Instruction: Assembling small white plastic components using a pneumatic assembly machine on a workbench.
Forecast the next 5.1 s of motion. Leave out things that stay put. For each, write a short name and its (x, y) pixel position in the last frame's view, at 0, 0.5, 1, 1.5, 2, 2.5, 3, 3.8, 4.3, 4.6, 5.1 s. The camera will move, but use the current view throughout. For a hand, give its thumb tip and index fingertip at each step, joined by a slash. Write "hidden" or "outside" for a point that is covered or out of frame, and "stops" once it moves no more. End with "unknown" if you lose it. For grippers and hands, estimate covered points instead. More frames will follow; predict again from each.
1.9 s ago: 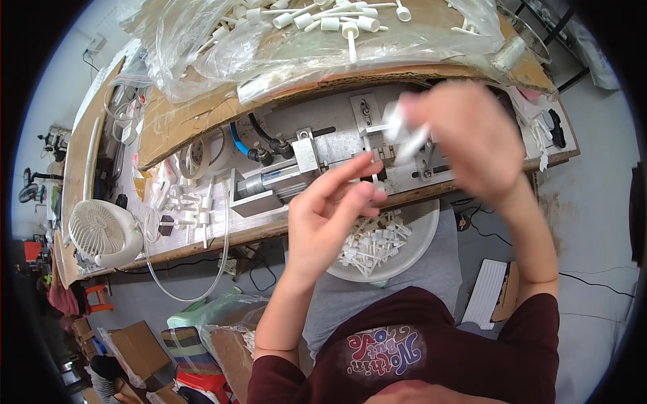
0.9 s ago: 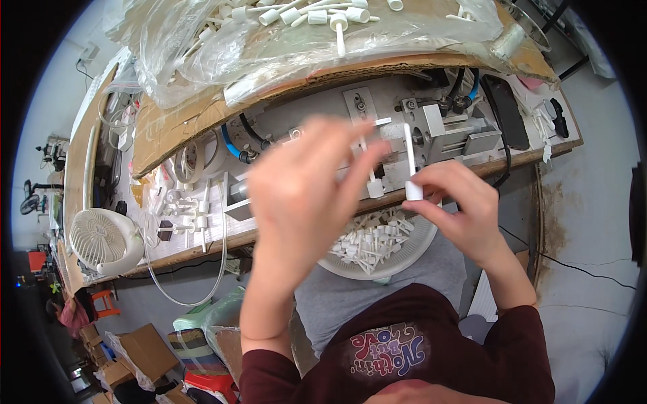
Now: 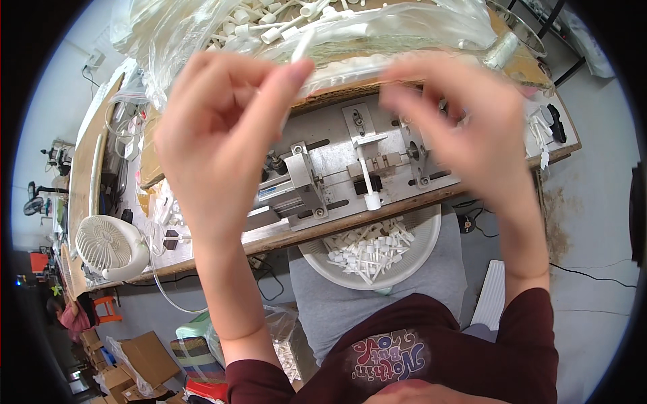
white plastic capped stem: (301, 48) (362, 155) (364, 158) (366, 170) hidden hidden hidden hidden hidden hidden hidden
bunch of white plastic stems: hidden (331, 18) outside (396, 155) (464, 183) (441, 208) (419, 224) (446, 210) (449, 198) (440, 204) (441, 205)
white plastic capped stem: hidden hidden hidden (381, 211) (365, 169) (367, 175) hidden hidden hidden hidden hidden
white plastic capped stem: hidden hidden hidden hidden hidden hidden hidden (373, 193) (363, 169) (367, 183) hidden
white plastic capped stem: hidden hidden hidden hidden hidden hidden hidden (417, 200) (426, 187) (413, 195) (370, 177)
left hand: (298, 83)/(282, 67) (369, 213)/(370, 195) (372, 211)/(372, 190) (393, 230)/(374, 185) (375, 214)/(376, 192) (406, 235)/(397, 199) (390, 251)/(408, 231) (371, 230)/(374, 210) (373, 210)/(373, 192) (398, 227)/(395, 205) (372, 217)/(377, 195)
right hand: (390, 104)/(389, 78) (358, 33)/(343, 16) (385, 4)/outside (394, 168)/(379, 143) (441, 178)/(438, 163) (416, 212)/(412, 197) (405, 201)/(385, 216) (447, 195)/(426, 190) (452, 195)/(434, 175) (440, 203)/(421, 190) (434, 203)/(415, 207)

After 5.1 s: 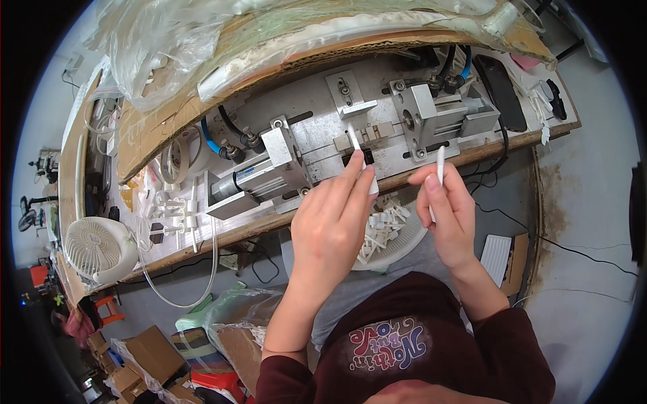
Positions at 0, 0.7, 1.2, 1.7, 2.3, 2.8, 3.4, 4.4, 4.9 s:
bunch of white plastic stems: (439, 180) (418, 193) (354, 148) hidden hidden hidden hidden hidden hidden
left hand: (363, 195)/(367, 171) (391, 224)/(398, 196) (369, 196)/(364, 175) (371, 187)/(366, 161) (385, 273)/(386, 254) (382, 256)/(382, 241) (368, 251)/(366, 242) (389, 265)/(380, 237) (379, 268)/(371, 242)
right hand: (431, 178)/(409, 182) (420, 191)/(402, 183) (407, 192)/(393, 185) (409, 220)/(400, 216) (397, 253)/(389, 242) (400, 245)/(391, 233) (401, 251)/(393, 240) outside (523, 250)/(541, 225)

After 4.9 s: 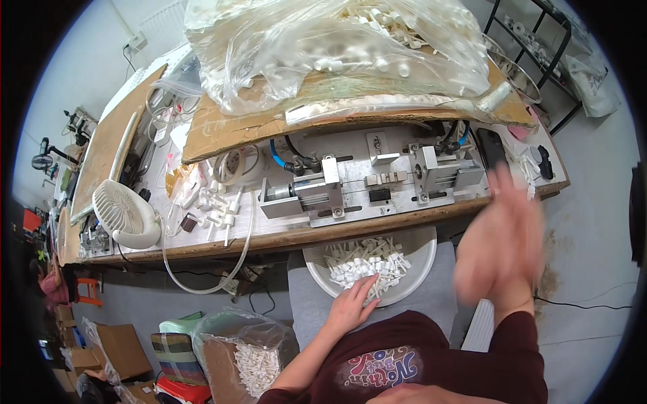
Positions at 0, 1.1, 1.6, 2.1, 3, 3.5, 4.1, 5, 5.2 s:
bunch of white plastic stems: hidden (372, 74) (370, 83) (384, 56) (443, 199) (431, 216) (429, 212) (410, 217) (424, 205)
white plastic capped stem: hidden hidden hidden hidden hidden hidden hidden (407, 238) (382, 195)
left hand: (378, 301)/(375, 275) (372, 300)/(370, 275) (372, 301)/(371, 276) (375, 295)/(373, 268) (383, 225)/(380, 207) (384, 216)/(384, 199) (384, 227)/(384, 207) (407, 246)/(406, 220) (391, 228)/(388, 206)
right hand: (486, 231)/(488, 203) (387, 81)/(362, 64) (391, 86)/(377, 78) (404, 61)/(396, 51) (433, 188)/(428, 169) (425, 209)/(428, 191) (414, 209)/(420, 192) (404, 225)/(404, 200) (415, 212)/(417, 193)

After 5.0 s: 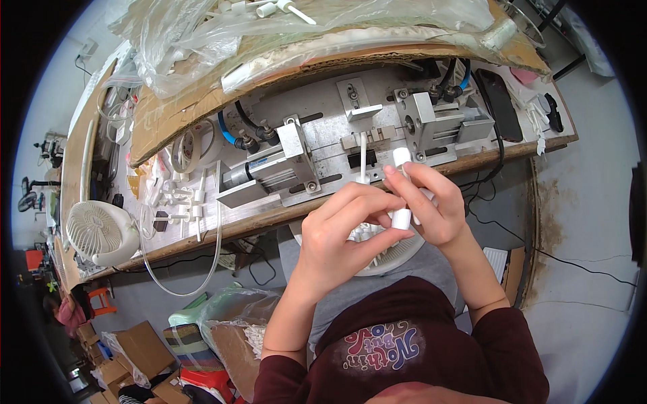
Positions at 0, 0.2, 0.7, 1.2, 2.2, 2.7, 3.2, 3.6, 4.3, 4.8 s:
bunch of white plastic stems: (403, 187) (421, 171) (433, 200) (423, 195) (387, 161) hidden hidden hidden hidden hidden
white plastic capped stem: (401, 216) (365, 161) (357, 140) hidden hidden hidden hidden hidden hidden hidden
white plastic capped stem: hidden hidden hidden (366, 180) (359, 151) hidden hidden hidden hidden hidden
white plastic capped stem: hidden hidden hidden hidden hidden (292, 13) (343, 32) (370, 14) (432, 197) (426, 159)
white plastic capped stem: hidden hidden hidden hidden hidden hidden hidden hidden (357, 175) (359, 138)
left hand: (402, 227)/(398, 196) (381, 202)/(374, 176) (373, 187)/(369, 167) (381, 214)/(374, 194) (394, 204)/(396, 174) (365, 191)/(360, 168) (369, 185)/(368, 166) (375, 183)/(373, 158) (365, 206)/(358, 179) (371, 185)/(369, 163)
right hand: (396, 196)/(394, 168) (409, 179)/(410, 158) (433, 173)/(438, 168) (434, 162)/(421, 148) (412, 180)/(410, 139) outside (304, 19)/(309, 13) outside (427, 136)/(408, 154) (449, 163)/(439, 129)

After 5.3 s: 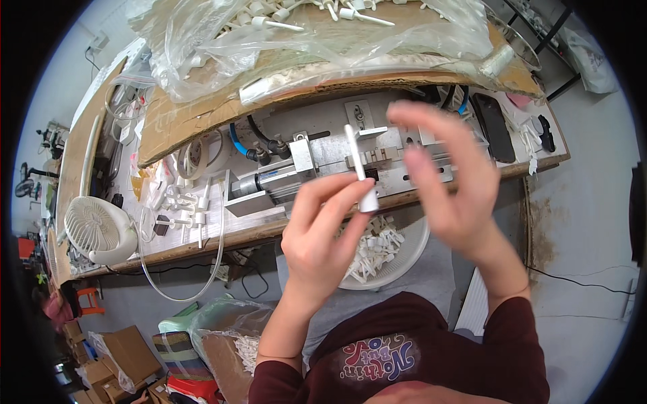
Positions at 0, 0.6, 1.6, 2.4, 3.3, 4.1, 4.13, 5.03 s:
clear plastic bag of white parts: (293, 30) (293, 30) (293, 30) (293, 30) (293, 30) (293, 30) (293, 30) (301, 2)
white plastic capped stem: (364, 17) (339, 39) (362, 153) hidden hidden hidden hidden hidden
left hand: (365, 207)/(367, 182) (365, 203)/(373, 185) (356, 248)/(358, 228) (323, 272)/(299, 255) (311, 244)/(298, 234) (337, 268)/(321, 235) (338, 268)/(326, 236) (233, 31)/(238, 6)
right hand: (405, 147)/(403, 106) (326, 46)/(348, 36) (380, 204)/(380, 193) (378, 264)/(360, 256) (382, 254)/(370, 227) (377, 262)/(366, 259) (377, 253)/(365, 252) outside

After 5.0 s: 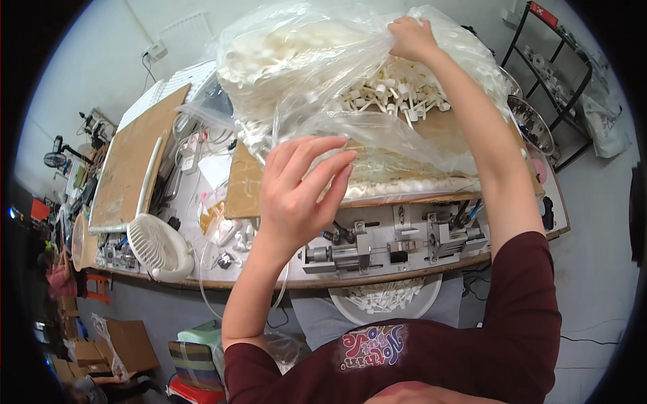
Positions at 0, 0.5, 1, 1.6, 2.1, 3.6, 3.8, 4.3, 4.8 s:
clear plastic bag of white parts: (359, 86) (365, 78) (376, 79) (379, 83) (363, 87) (353, 83) (359, 91) (363, 112) (358, 108)
left hand: (340, 168)/(348, 156) outside (335, 0)/outside outside outside (304, 116)/(284, 92) (286, 146)/(268, 118) (326, 190)/(294, 166) (346, 164)/(336, 143)
right hand: (397, 46)/(390, 23) outside outside outside outside outside (369, 21)/(361, 20) (368, 50)/(363, 45) (364, 27)/(359, 16)

